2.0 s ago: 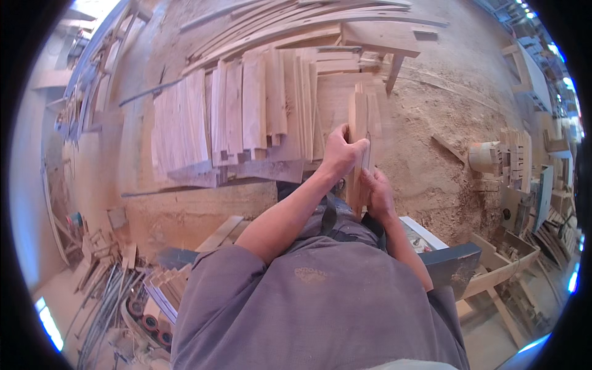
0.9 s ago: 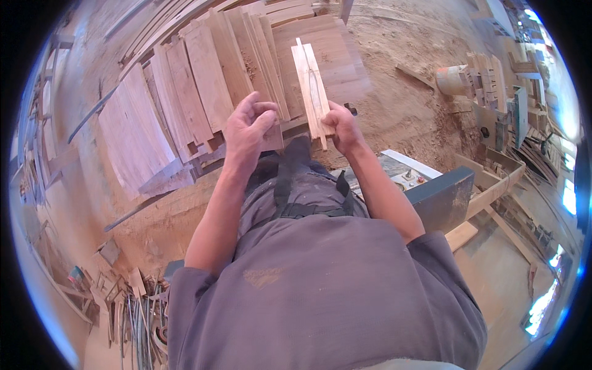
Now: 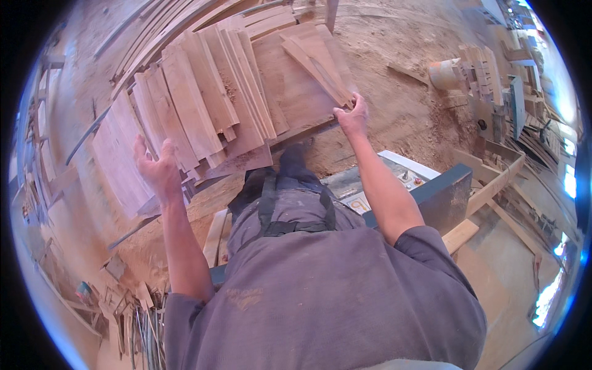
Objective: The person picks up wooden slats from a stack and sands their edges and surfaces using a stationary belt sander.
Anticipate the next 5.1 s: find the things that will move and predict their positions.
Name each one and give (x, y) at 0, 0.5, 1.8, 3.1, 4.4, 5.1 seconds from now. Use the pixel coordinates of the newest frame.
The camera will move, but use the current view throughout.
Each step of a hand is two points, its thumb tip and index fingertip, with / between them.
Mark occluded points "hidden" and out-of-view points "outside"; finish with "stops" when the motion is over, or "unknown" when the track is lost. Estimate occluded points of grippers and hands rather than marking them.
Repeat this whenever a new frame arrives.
wooden slat with tenon ends: (191, 105) (191, 105) (241, 113) (440, 214) (409, 257) (395, 271)
left hand: (165, 140)/(141, 136) (185, 138)/(152, 136) (222, 98)/(254, 87) (453, 166)/(445, 187) (401, 252)/(405, 238) (390, 263)/(393, 258)
right hand: (339, 107)/(355, 94) (308, 95)/(319, 77) (286, 173)/(283, 166) (392, 240)/(406, 250) (380, 261)/(389, 259) (369, 271)/(377, 267)

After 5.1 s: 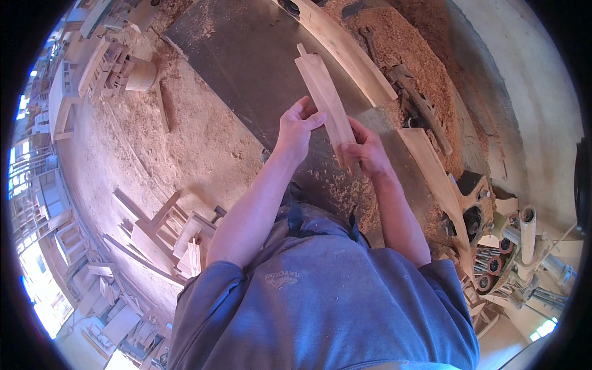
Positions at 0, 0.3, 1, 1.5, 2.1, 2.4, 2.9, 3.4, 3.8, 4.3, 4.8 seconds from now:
wooden slat with tenon ends: (327, 106) (325, 105) (338, 70) (322, 53) (305, 39) (299, 32) (286, 20) (274, 8) outside outside (228, 33)
left hand: (321, 112)/(318, 97) (320, 110)/(318, 95) (341, 77)/(332, 75) (325, 54)/(314, 57) (306, 38)/(301, 41) (301, 32)/(295, 34) (286, 21)/(283, 24) (274, 9)/(270, 14) outside/(263, 4) outside (222, 34)/(225, 23)
right hand: (342, 148)/(340, 117) (340, 145)/(341, 115) (358, 109)/(349, 98) (339, 84)/(332, 78) (318, 70)/(316, 64) (311, 61)/(310, 57) (296, 46)/(294, 42) (280, 26)/(278, 20) (268, 14)/(266, 10) (241, 1)/outside (239, 69)/(256, 46)

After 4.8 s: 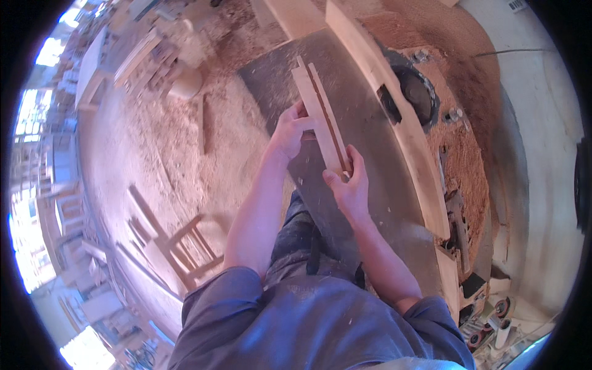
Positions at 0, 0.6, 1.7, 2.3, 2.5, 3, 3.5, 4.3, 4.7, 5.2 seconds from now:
wooden slat with tenon ends: (322, 118) (243, 259) (236, 310) (231, 318) (231, 318) (231, 318) (231, 318) hidden hidden hidden
wooden slat with tenon ends: hidden (250, 352) (250, 352) (251, 354) (244, 353) (220, 330) (236, 311) (320, 225) (363, 194) (364, 189)
left hand: (317, 120)/(319, 102) (245, 259)/(231, 258) (230, 305)/(231, 310) (246, 349)/(242, 361) (240, 347)/(240, 360) (224, 342)/(209, 323) (233, 330)/(228, 306) (313, 256)/(320, 227) (358, 197)/(364, 183) (344, 172)/(363, 163)
right hand: (329, 174)/(349, 149) (306, 282)/(296, 266) (301, 274)/(288, 267) (300, 287)/(286, 283) (295, 295)/(281, 290) (258, 346)/(243, 324) (288, 325)/(280, 300) (354, 258)/(367, 236) (371, 239)/(393, 217) (395, 252)/(411, 236)

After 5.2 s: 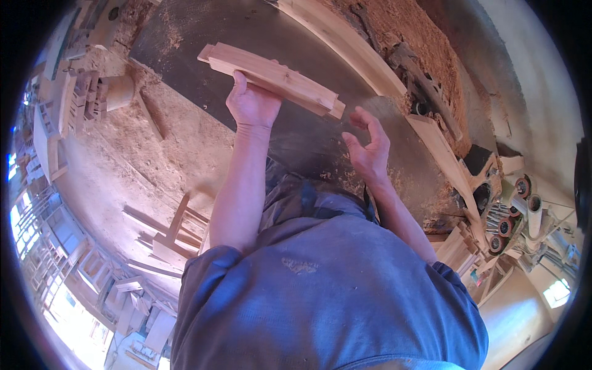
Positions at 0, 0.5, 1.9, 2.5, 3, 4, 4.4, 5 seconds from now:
wooden slat with tenon ends: (271, 80) (325, 59) (281, 19) (260, 2) outside outside (172, 88) (211, 258)
left hand: (232, 72)/(255, 55) (323, 55)/(310, 55) (282, 19)/(274, 20) (260, 5)/(254, 6) outside/(237, 0) outside (189, 86)/(182, 77) (219, 245)/(213, 241)
right hand: (347, 136)/(358, 109) (361, 116)/(359, 106) (299, 45)/(293, 39) (274, 28)/(270, 24) (251, 12)/(248, 11) (199, 19)/(191, 14) (227, 126)/(221, 103) (237, 234)/(213, 227)

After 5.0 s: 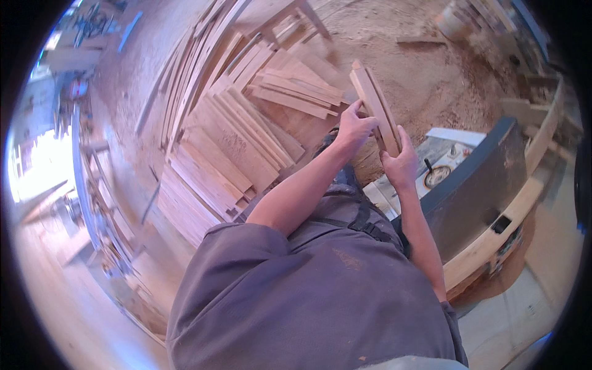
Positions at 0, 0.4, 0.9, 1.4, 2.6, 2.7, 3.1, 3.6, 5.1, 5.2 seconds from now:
wooden slat with tenon ends: (376, 109) (295, 82) (301, 81) (301, 81) (301, 81) (301, 81) hidden hidden hidden hidden
wooden slat with knots and tenon ends: (220, 162) (220, 162) (220, 162) (217, 166) (248, 172) (251, 164) (303, 136) (403, 161) (456, 240) (456, 242)
left hand: (377, 120)/(371, 106) (294, 103)/(285, 99) (248, 108)/(238, 99) (209, 153)/(185, 167) (217, 154)/(221, 145) (219, 150)/(232, 138) (255, 95)/(304, 84) (392, 87)/(426, 99) (471, 241)/(472, 239) (466, 244)/(472, 242)
right hand: (385, 151)/(400, 126) (334, 106)/(328, 77) (334, 125)/(337, 96) (339, 157)/(340, 135) (279, 185)/(284, 180) (290, 196)/(295, 182) (339, 191)/(334, 166) (390, 232)/(410, 202) (428, 261)/(435, 273) (429, 261)/(435, 273)

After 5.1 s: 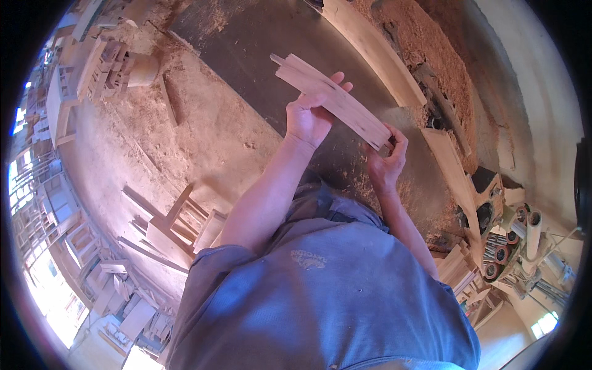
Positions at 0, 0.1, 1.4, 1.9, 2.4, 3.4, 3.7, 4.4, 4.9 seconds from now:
wooden slat with knots and tenon ends: (333, 101) (339, 96) (361, 93) (357, 91) (356, 88) (353, 112) (365, 115) (355, 76) (358, 62)
left hand: (320, 95)/(327, 73) (329, 98)/(333, 70) (349, 84)/(349, 82) (344, 83)/(343, 80) (362, 95)/(353, 80) (353, 119)/(346, 100) (348, 119)/(359, 105) (355, 81)/(351, 86) (358, 64)/(352, 68)
right hand: (367, 143)/(389, 125) (371, 137)/(391, 121) (414, 133)/(390, 129) (410, 131)/(387, 126) (396, 136)/(395, 117) (381, 115)/(361, 120) (384, 118)/(361, 122) (377, 115)/(379, 91) (375, 101)/(370, 91)

